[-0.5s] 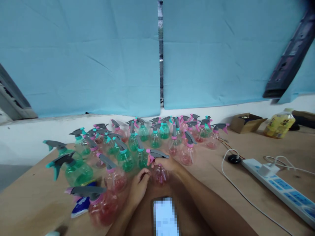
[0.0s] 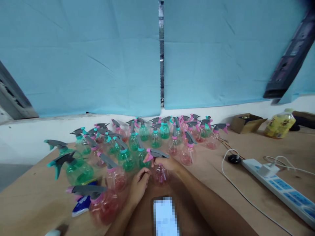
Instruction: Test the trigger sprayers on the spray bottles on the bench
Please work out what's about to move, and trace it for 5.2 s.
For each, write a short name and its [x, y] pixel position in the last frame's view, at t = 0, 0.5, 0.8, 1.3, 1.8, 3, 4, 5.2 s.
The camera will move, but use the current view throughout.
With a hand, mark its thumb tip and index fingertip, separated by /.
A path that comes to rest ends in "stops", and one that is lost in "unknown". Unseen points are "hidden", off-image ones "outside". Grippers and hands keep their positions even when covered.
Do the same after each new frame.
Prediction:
pink spray bottle with grey trigger head: [159, 169] [158, 164] [162, 155] [159, 152] [155, 147] [153, 145] stops
pink spray bottle with grey trigger head: [174, 144] [174, 144] [174, 144] [174, 144] [174, 144] [174, 143] [159, 163] [159, 169]
right hand: [155, 163]/[148, 161] [155, 155]/[150, 150] [159, 149]/[160, 139] [158, 152]/[161, 143] [157, 152]/[158, 142] [166, 139]/[167, 132] [156, 148]/[154, 139] [156, 161]/[148, 159]

